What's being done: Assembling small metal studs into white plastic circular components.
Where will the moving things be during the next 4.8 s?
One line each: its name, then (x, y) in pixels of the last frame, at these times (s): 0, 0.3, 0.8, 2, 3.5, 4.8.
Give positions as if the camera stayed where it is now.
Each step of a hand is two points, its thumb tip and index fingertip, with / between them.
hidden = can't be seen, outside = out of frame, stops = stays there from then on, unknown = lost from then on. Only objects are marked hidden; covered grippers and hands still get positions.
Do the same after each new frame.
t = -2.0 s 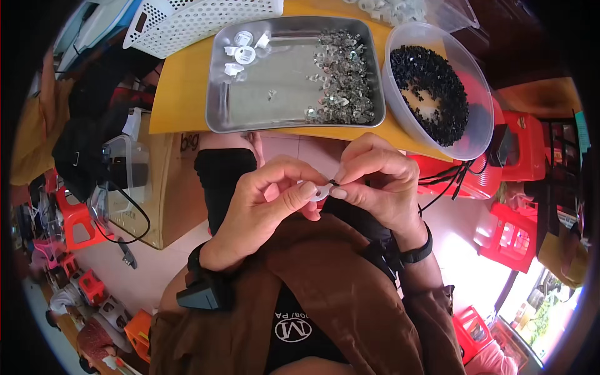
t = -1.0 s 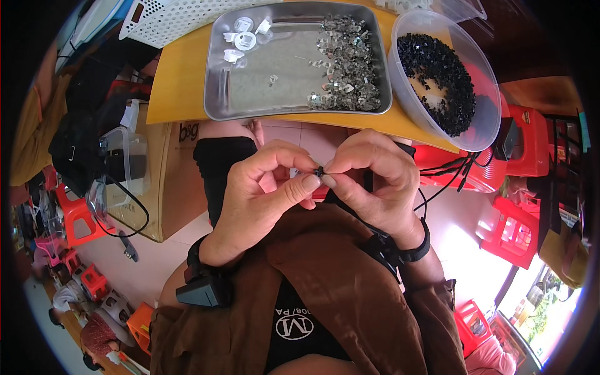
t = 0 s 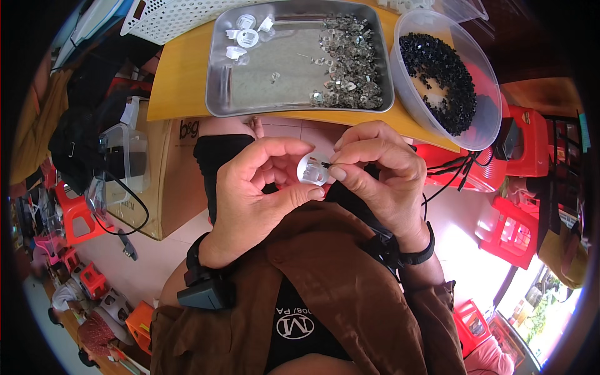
white plastic circular component: (312, 171) (314, 173) (310, 173) (301, 162) (309, 166) (307, 173)
small black plastic piece: (325, 165) (318, 165) (314, 164) (304, 156) (305, 162) hidden
left hand: (318, 191)/(308, 144) (322, 193)/(309, 152) (319, 190)/(307, 157) (302, 167)/(296, 146) (300, 168)/(298, 153) (301, 176)/(296, 168)
right hand: (330, 173)/(337, 160) (325, 174)/(332, 162) (326, 173)/(329, 161) (317, 161)/(317, 149) (312, 167)/(320, 155) (312, 180)/(326, 175)

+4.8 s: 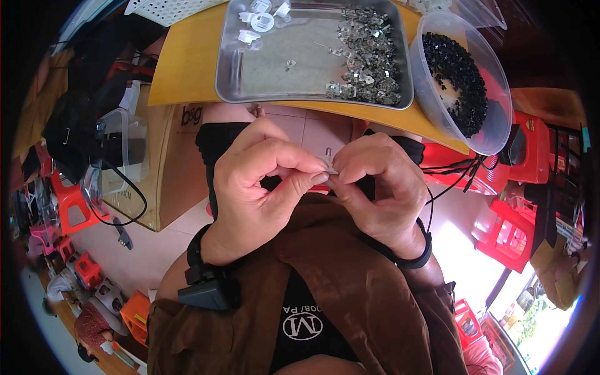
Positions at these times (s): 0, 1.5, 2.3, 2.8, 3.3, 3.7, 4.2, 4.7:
white plastic circular component: (327, 168) (322, 155) (322, 157) (318, 163) (310, 170) (290, 160) (269, 165) (247, 173)
small black plastic piece: hidden (321, 150) (319, 150) (316, 158) (299, 156) (286, 154) (265, 160) hidden
left hand: (319, 171)/(317, 163) (312, 162)/(310, 140) (304, 155)/(308, 133) (311, 163)/(312, 146) (306, 171)/(306, 152) (278, 159)/(282, 145) (262, 164)/(259, 153) (243, 168)/(244, 160)
right hand: (330, 176)/(347, 172) (328, 156)/(330, 139) (317, 177)/(330, 136) (317, 180)/(327, 146) (307, 185)/(312, 154) (289, 175)/(292, 143) (273, 181)/(269, 149) (251, 188)/(245, 159)

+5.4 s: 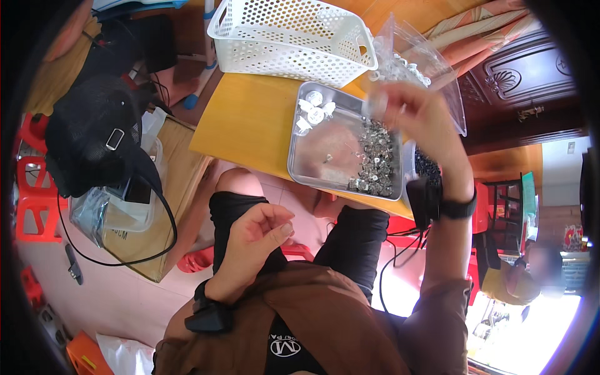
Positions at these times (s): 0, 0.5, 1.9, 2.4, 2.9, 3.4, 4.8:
white plastic circular component: (303, 125) (303, 125) (301, 212) (293, 211) (317, 217) (331, 232) (338, 250)
small metal stud: (328, 157) (328, 157) (328, 157) (345, 179) (365, 207) (364, 244) hidden
left hand: (289, 226)/(288, 214) (298, 227)/(298, 217) (318, 212)/(319, 199) (287, 197)/(316, 209) (322, 205)/(339, 206) (345, 215)/(350, 222) (360, 233)/(358, 241)
right hand: (380, 112)/(377, 93) (316, 126)/(310, 115) (360, 174)/(358, 166) (334, 162)/(331, 161) (371, 217)/(373, 211) (366, 249)/(373, 247) (362, 258)/(366, 245)

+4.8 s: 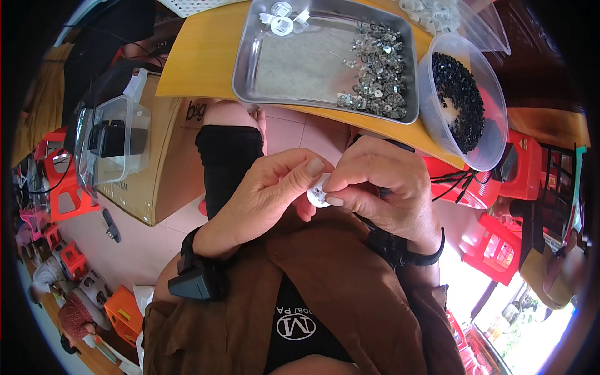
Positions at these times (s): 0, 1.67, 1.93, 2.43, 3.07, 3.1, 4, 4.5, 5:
white plastic circular component: (321, 190) (323, 178) (324, 178) (325, 173) (306, 156) (305, 157) (321, 159) (321, 162) (323, 170)
small metal stud: hidden hidden hidden (325, 174) (307, 163) (306, 163) (321, 161) hidden hidden
left hand: (318, 164)/(334, 178) (318, 181)/(334, 162) (317, 189)/(328, 157) (319, 180)/(328, 152) (302, 154)/(310, 137) (300, 153)/(307, 137) (316, 170)/(315, 137) (316, 177)/(312, 145) (318, 181)/(319, 151)
right hand: (327, 204)/(332, 184) (336, 181)/(332, 171) (332, 175)/(339, 166) (334, 187)/(340, 167) (332, 187)/(322, 161) (331, 188)/(321, 162) (335, 170)/(337, 156) (335, 174)/(337, 157) (334, 180)/(339, 165)

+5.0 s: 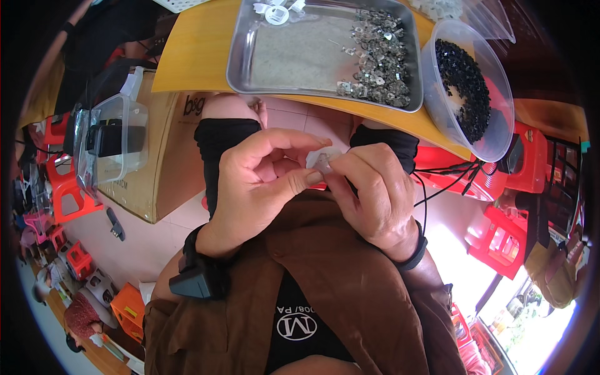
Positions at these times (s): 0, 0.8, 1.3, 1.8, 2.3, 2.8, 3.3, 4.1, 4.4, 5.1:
white plastic circular component: (322, 161) (321, 156) (317, 161) (326, 156) (326, 151) (325, 157) (322, 157) (313, 145) (316, 147) (312, 150)
small metal stud: hidden (324, 157) (322, 168) hidden hidden hidden (326, 154) (320, 149) (317, 148) (314, 150)
left hand: (318, 173)/(318, 141) (317, 173)/(315, 135) (319, 178)/(317, 143) (324, 178)/(319, 143) (323, 169)/(319, 133) (327, 176)/(321, 143) (316, 171)/(316, 142) (307, 153)/(304, 125) (311, 158)/(307, 124) (305, 151)/(304, 125)
right hand: (334, 172)/(339, 156) (337, 161)/(339, 146) (337, 168)/(336, 148) (337, 174)/(343, 145) (343, 151)/(352, 138) (342, 175)/(344, 154) (338, 162)/(341, 163) (327, 160)/(321, 140) (333, 156)/(336, 140) (327, 161)/(338, 135)

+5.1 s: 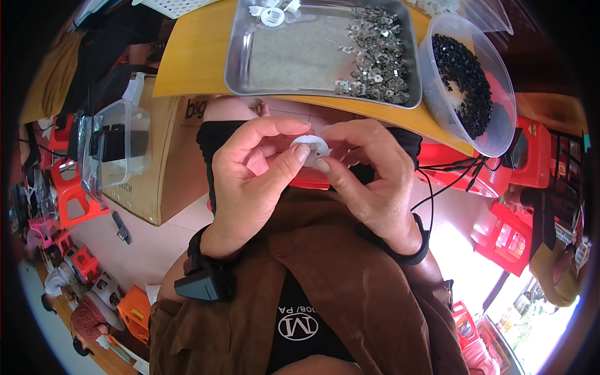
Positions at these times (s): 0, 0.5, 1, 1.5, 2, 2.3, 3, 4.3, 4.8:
white plastic circular component: (309, 150) (320, 151) (331, 156) (305, 152) (313, 158) (307, 160) (328, 153) (337, 165) (333, 154)
small metal stud: (312, 150) (319, 154) (330, 157) hidden hidden hidden hidden hidden (334, 155)
left hand: (303, 151)/(301, 126) (272, 123)/(302, 118) (314, 150)/(326, 135) (306, 145)/(309, 134) (312, 153)/(317, 142) (307, 152)/(311, 139) (315, 151)/(329, 132) (331, 149)/(337, 150) (331, 162)/(324, 121)
right hand: (325, 160)/(335, 134) (316, 172)/(325, 134) (320, 179)/(341, 141) (365, 168)/(386, 137) (465, 96)/(460, 92) (449, 94)/(447, 89) (488, 117)/(493, 108) (350, 164)/(360, 152) (355, 160)/(356, 148)

